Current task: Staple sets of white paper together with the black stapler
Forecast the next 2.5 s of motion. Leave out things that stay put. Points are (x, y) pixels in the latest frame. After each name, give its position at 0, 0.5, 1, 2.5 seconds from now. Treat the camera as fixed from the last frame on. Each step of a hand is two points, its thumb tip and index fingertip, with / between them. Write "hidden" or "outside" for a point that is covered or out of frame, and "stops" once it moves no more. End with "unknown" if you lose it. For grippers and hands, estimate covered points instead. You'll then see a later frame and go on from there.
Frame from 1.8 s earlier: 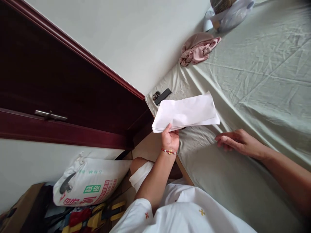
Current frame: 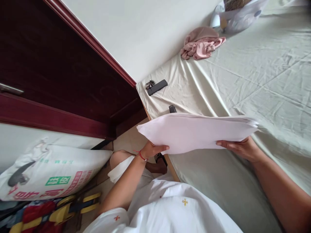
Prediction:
stack of white paper: (194, 133) (196, 127) (201, 149) (212, 148)
left hand: (168, 148)/(166, 137) (167, 137)/(164, 131) (175, 141)/(169, 143) (174, 126)/(172, 120)
right hand: (218, 144)/(218, 140) (215, 141)/(214, 142) (219, 132)/(218, 122) (218, 134)/(217, 137)

